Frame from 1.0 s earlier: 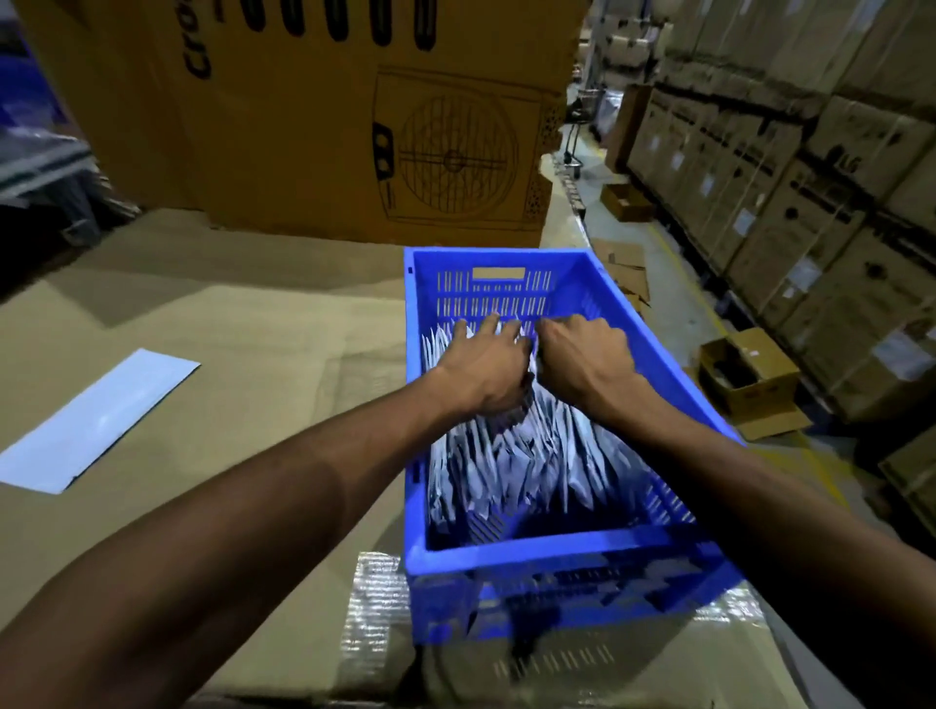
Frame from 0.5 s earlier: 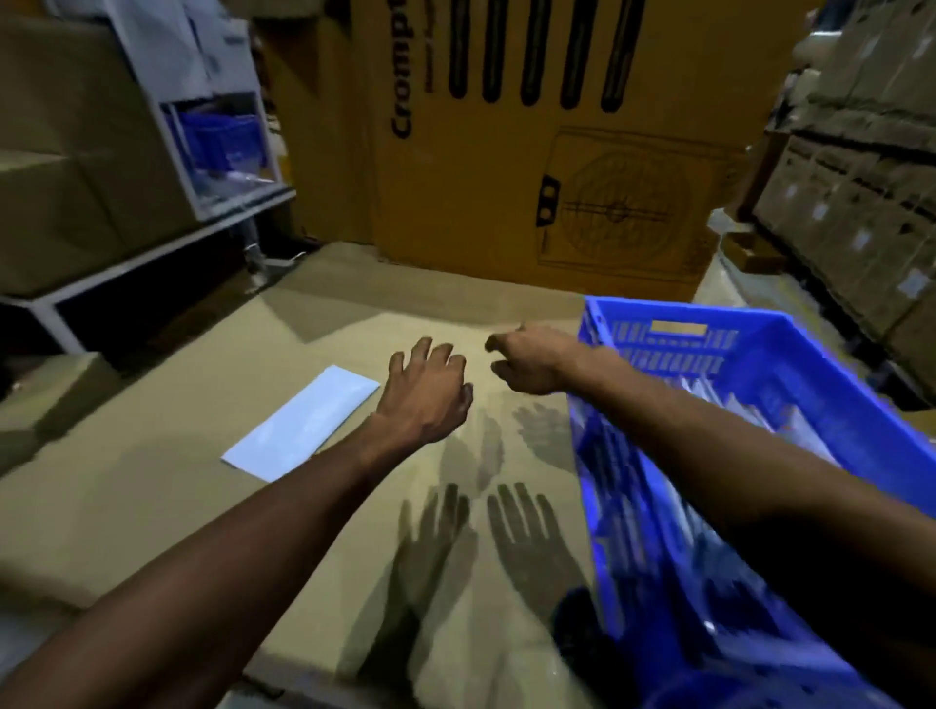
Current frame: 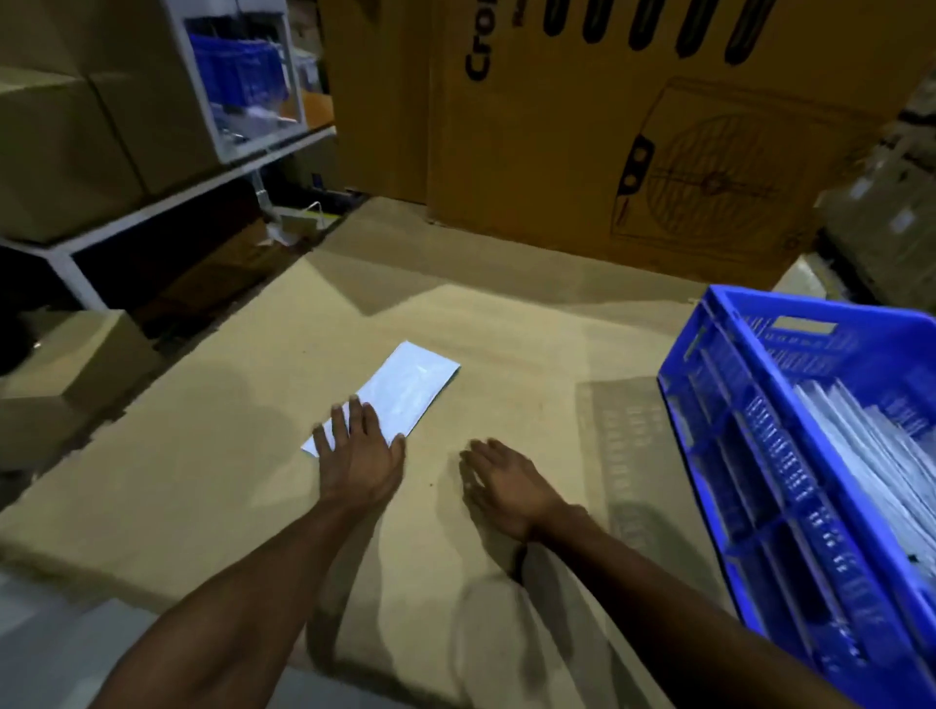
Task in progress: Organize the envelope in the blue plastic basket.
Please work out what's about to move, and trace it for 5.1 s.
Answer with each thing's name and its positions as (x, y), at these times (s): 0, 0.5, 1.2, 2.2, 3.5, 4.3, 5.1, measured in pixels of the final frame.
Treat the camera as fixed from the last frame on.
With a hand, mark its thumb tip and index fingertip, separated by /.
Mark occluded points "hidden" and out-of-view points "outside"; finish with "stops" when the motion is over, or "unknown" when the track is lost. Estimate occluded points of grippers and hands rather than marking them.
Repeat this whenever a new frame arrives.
white envelope: (389, 398) (492, 505) (494, 501) (489, 507) (484, 504) (495, 504) (491, 484)
left hand: (395, 444)/(364, 423) (462, 493)/(467, 486) (494, 507)/(493, 473) (451, 502)/(446, 452) (454, 500)/(457, 455) (455, 496)/(458, 453) (439, 491)/(462, 458)
right hand: (469, 482)/(469, 458) (509, 501)/(511, 467) (513, 507)/(513, 471) (473, 509)/(482, 478) (487, 511)/(490, 476) (513, 530)/(540, 472) (503, 548)/(489, 534)

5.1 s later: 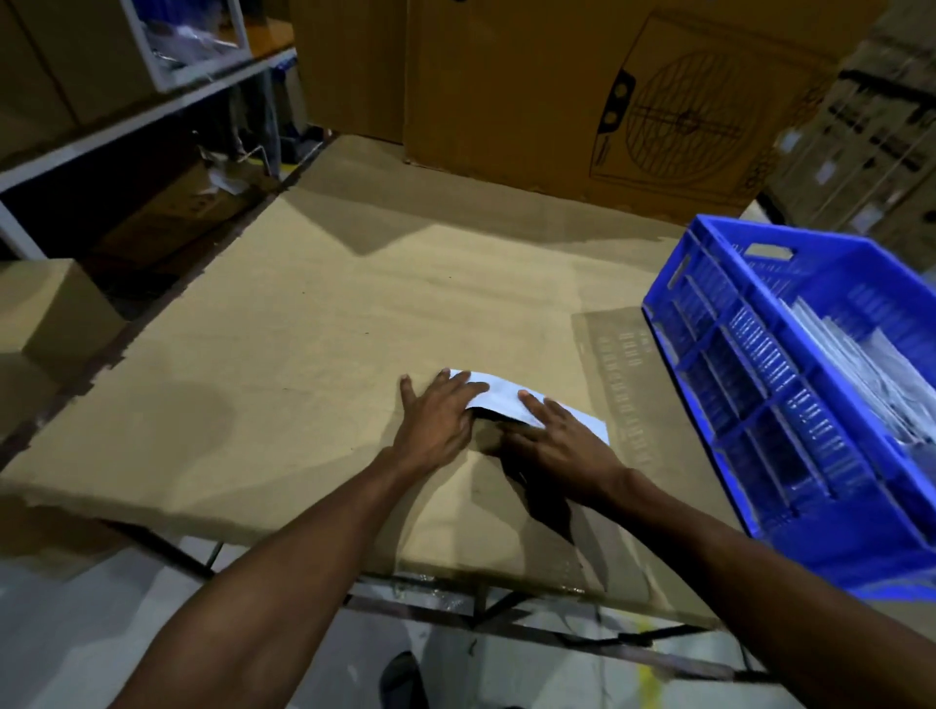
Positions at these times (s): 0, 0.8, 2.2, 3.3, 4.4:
white envelope: (515, 401) (750, 304) outside hidden hidden
left hand: (465, 411)/(480, 382) (605, 387)/(600, 359) outside/(922, 399) (857, 371)/(813, 339) (863, 385)/(809, 370)
right hand: (531, 454)/(513, 446) (759, 313)/(749, 275) outside (891, 368)/(887, 360) (850, 397)/(803, 373)

